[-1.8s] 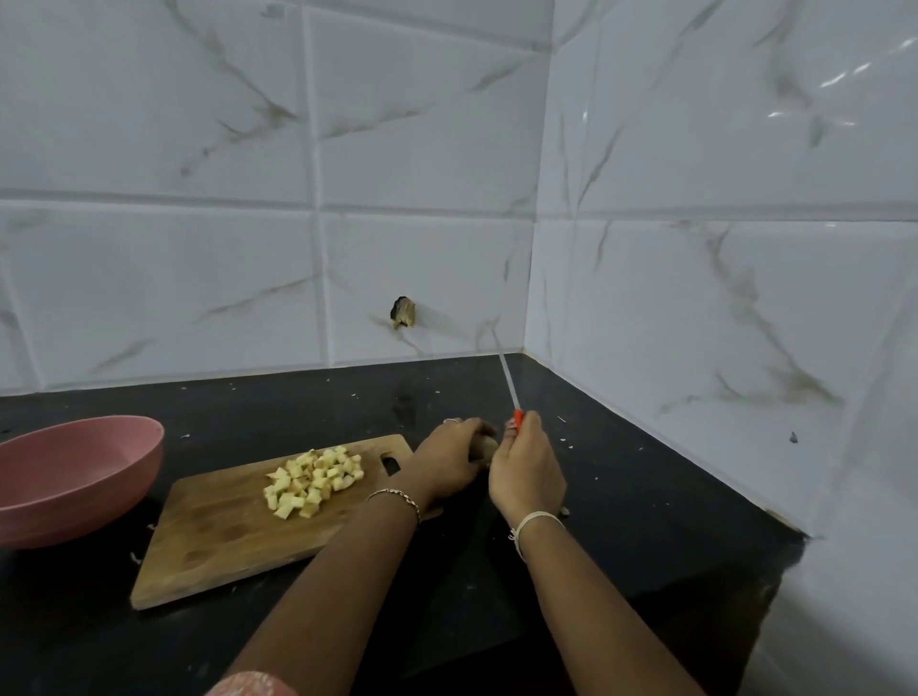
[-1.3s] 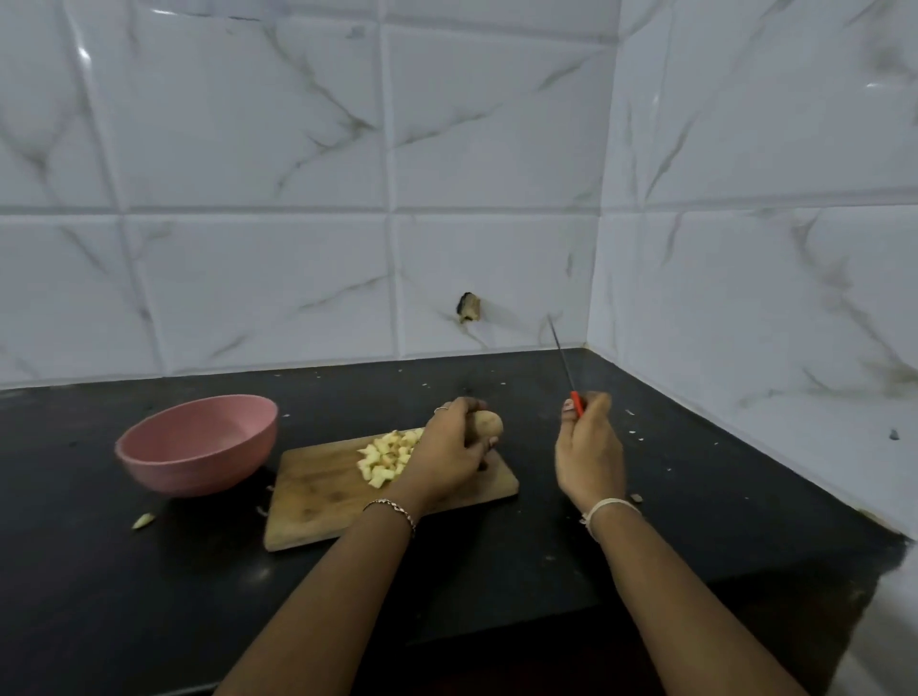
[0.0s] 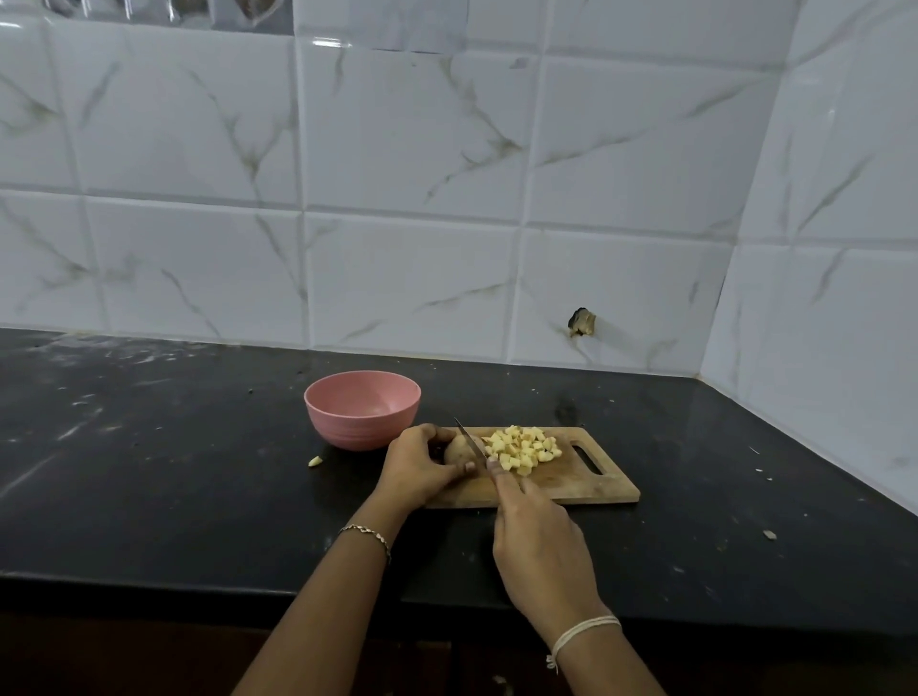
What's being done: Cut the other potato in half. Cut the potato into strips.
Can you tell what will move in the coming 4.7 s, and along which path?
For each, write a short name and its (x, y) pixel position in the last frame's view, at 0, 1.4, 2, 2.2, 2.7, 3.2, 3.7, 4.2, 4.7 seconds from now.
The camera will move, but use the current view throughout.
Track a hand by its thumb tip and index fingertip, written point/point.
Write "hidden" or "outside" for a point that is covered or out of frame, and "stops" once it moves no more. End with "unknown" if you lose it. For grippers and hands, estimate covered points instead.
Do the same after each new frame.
red-handled knife: (479, 453) hidden (479, 477) (503, 492) (547, 418) (548, 423) (543, 422) (527, 436) (498, 473)
potato: (463, 452) (465, 454) (482, 453) (482, 453) (482, 453) (482, 453) (482, 453) (474, 452) (469, 456)
potato half: hidden hidden (455, 449) (445, 447) (452, 441) (447, 426) stops
left hand: (472, 465)/(452, 431) (462, 455)/(459, 435) (459, 457)/(451, 427) (450, 454)/(446, 420) (453, 447)/(461, 415) (441, 432)/(450, 403) (442, 404)/(459, 378) (484, 466)/(477, 436) (473, 473)/(459, 443)
right hand: (497, 493)/(493, 433) (477, 487)/(462, 445) (510, 540)/(485, 487) (534, 533)/(511, 490) (561, 445)/(553, 422) (559, 448)/(553, 426) (558, 450)/(553, 424) (540, 456)/(535, 429) (507, 497)/(502, 470)

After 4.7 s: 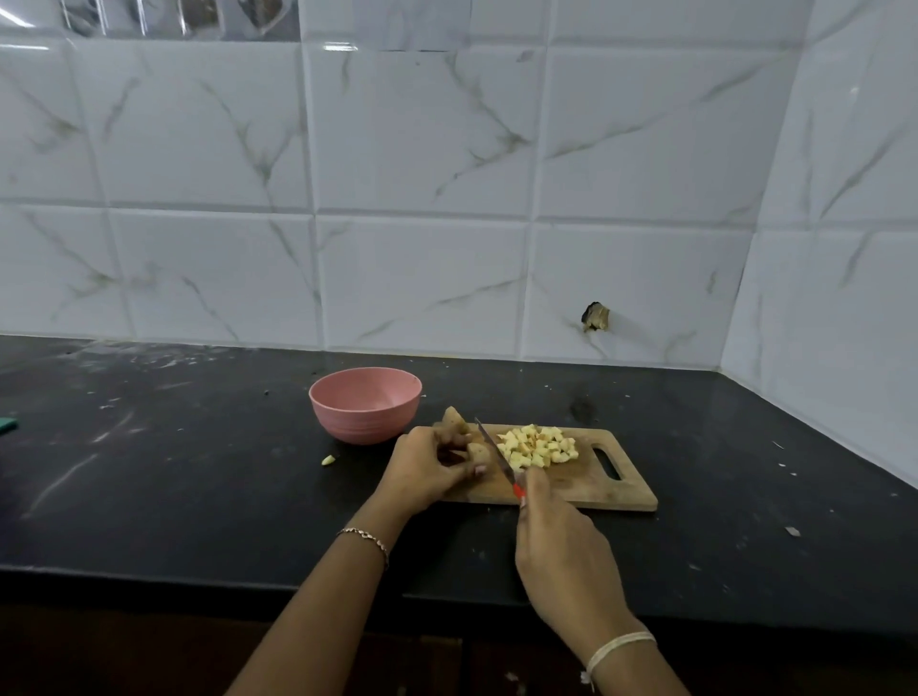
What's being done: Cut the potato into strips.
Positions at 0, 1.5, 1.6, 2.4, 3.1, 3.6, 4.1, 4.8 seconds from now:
red-handled knife: (506, 469) hidden hidden (496, 472) (472, 443) (470, 444) (487, 462) (515, 493)
left hand: (484, 471)/(470, 440) (485, 467)/(476, 440) (482, 466)/(474, 439) (482, 474)/(471, 438) (473, 471)/(473, 438) (469, 468)/(468, 438) (479, 463)/(472, 440) (437, 458)/(444, 436)
right hand: (516, 494)/(511, 467) (506, 499)/(488, 454) (501, 493)/(483, 445) (505, 503)/(503, 475) (484, 487)/(475, 447) (484, 496)/(478, 440) (486, 493)/(471, 455) (519, 498)/(506, 462)

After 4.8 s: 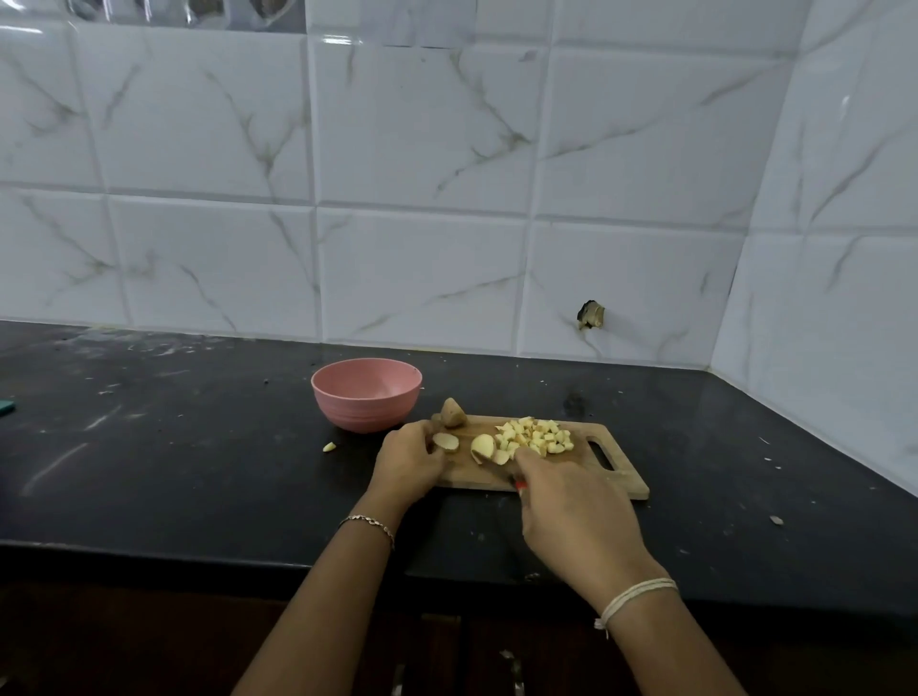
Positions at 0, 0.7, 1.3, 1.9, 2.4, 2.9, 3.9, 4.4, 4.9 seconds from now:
red-handled knife: (514, 478) (532, 430) (534, 435) (536, 433) (529, 448) (534, 483) (519, 475) (566, 452) (544, 477)
potato: (483, 446) (491, 444) (450, 433) (459, 438) (468, 442) hidden hidden hidden hidden
left hand: (436, 446)/(443, 426) (504, 452)/(494, 424) (457, 434)/(449, 411) (500, 449)/(502, 440) (479, 441)/(480, 436) (497, 454)/(488, 451) (491, 450)/(478, 452) (510, 453)/(490, 450) (504, 452)/(496, 447)
right hand: (518, 482)/(506, 449) (538, 448)/(540, 431) (541, 448)/(543, 429) (543, 448)/(546, 432) (537, 458)/(533, 444) (547, 494)/(531, 463) (536, 483)/(518, 464) (576, 460)/(565, 440) (554, 488)/(542, 459)

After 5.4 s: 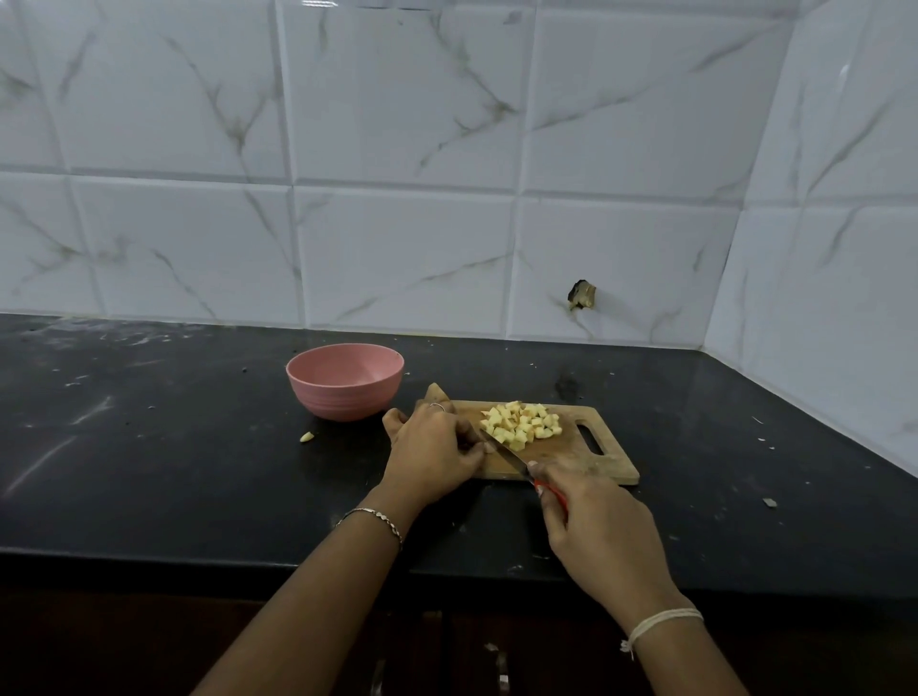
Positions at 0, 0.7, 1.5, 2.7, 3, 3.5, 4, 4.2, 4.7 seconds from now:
red-handled knife: (525, 471) (498, 451) (528, 472) (527, 465) (521, 467) (506, 469) (491, 455) (483, 451) (525, 462)
left hand: (487, 436)/(476, 445) (485, 438)/(479, 445) (489, 437)/(484, 430) (468, 433)/(473, 428) (476, 438)/(466, 434) (473, 435)/(462, 436) (469, 435)/(462, 435) (469, 433)/(461, 436) (432, 419)/(443, 418)
right hand: (535, 476)/(520, 445) (516, 476)/(499, 461) (542, 486)/(526, 471) (534, 472)/(527, 447) (528, 473)/(520, 442) (520, 475)/(507, 446) (501, 484)/(488, 458) (503, 472)/(489, 460) (534, 477)/(516, 441)

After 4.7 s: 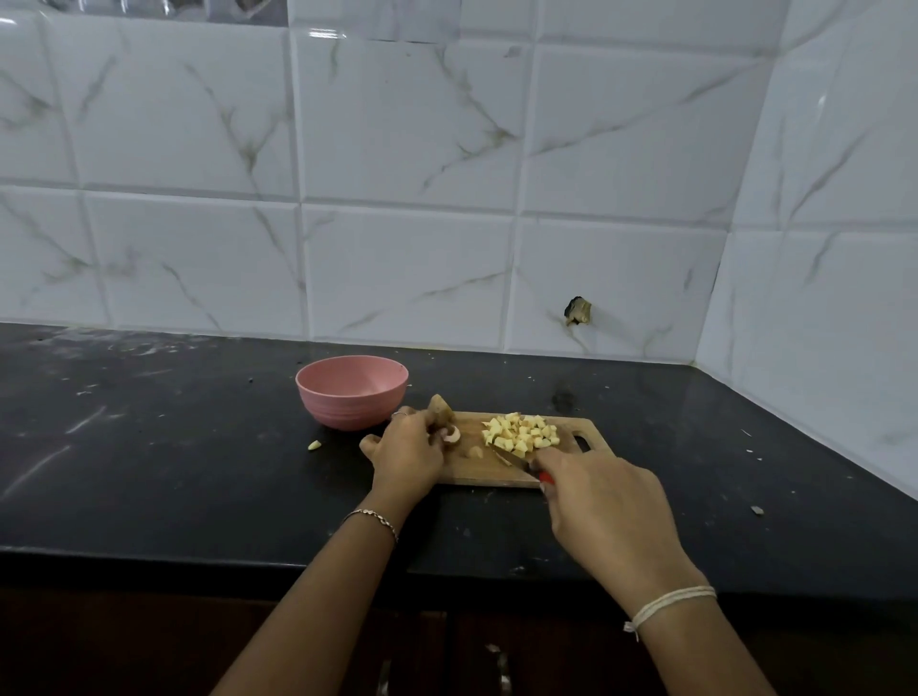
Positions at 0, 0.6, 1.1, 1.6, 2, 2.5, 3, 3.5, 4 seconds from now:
red-handled knife: (526, 468) (511, 460) (519, 462) (518, 464) (514, 468) (506, 467) (493, 458) (488, 463) (473, 452)
potato: (450, 435) (445, 432) (469, 449) stops
left hand: (436, 429)/(446, 427) (452, 430)/(434, 417) (481, 448)/(459, 434) (481, 453)/(462, 422) (472, 449)/(459, 432) stops
right hand: (534, 483)/(518, 449) (530, 477)/(515, 458) (527, 471)/(518, 446) (526, 473)/(519, 450) (523, 474)/(512, 448) (510, 472)/(499, 444) (502, 482)/(492, 462) (498, 478)/(488, 446) (485, 478)/(474, 449)

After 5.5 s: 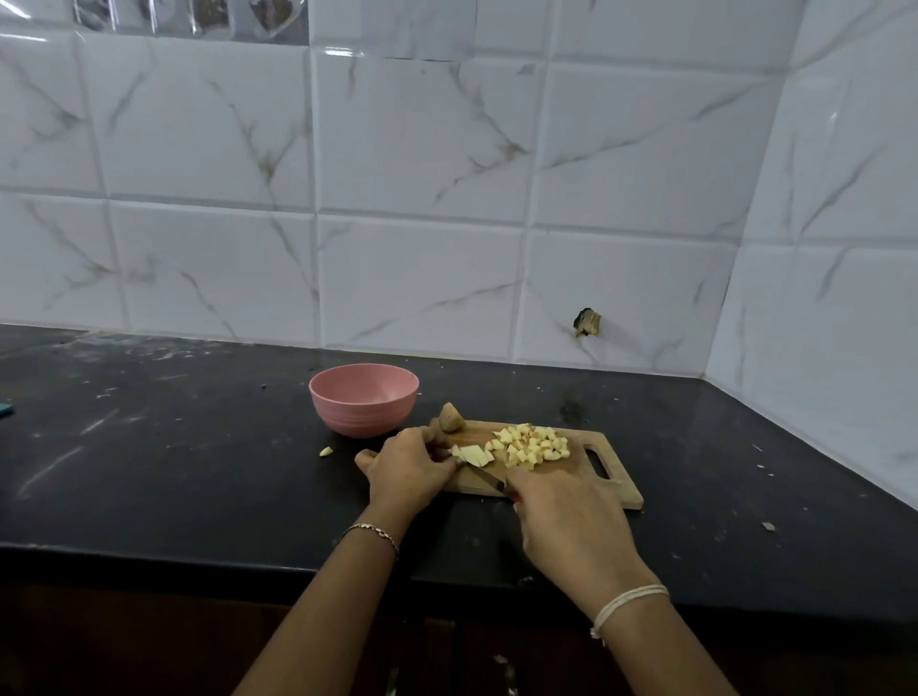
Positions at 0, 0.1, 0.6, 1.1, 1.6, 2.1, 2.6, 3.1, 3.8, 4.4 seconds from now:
red-handled knife: (493, 482) (505, 481) (530, 443) (532, 445) (532, 447) (527, 455) (520, 465) (512, 477) (508, 468) (515, 461)
potato: (472, 455) (472, 454) (473, 455) (471, 452) (455, 447) hidden hidden hidden hidden (452, 440)
left hand: (458, 446)/(448, 442) (444, 441)/(440, 439) (436, 440)/(437, 427) (491, 453)/(473, 431) (475, 451)/(468, 428) (497, 454)/(485, 448) (492, 455)/(480, 454) (485, 452)/(481, 454) (486, 447)/(477, 457) (451, 440)/(451, 426)
right hand: (509, 498)/(495, 464) (514, 481)/(502, 457) (535, 464)/(533, 434) (537, 459)/(540, 432) (535, 462)/(540, 439) (532, 463)/(531, 440) (529, 486)/(523, 458) (528, 493)/(515, 458) (532, 491)/(514, 465) (532, 480)/(517, 449)

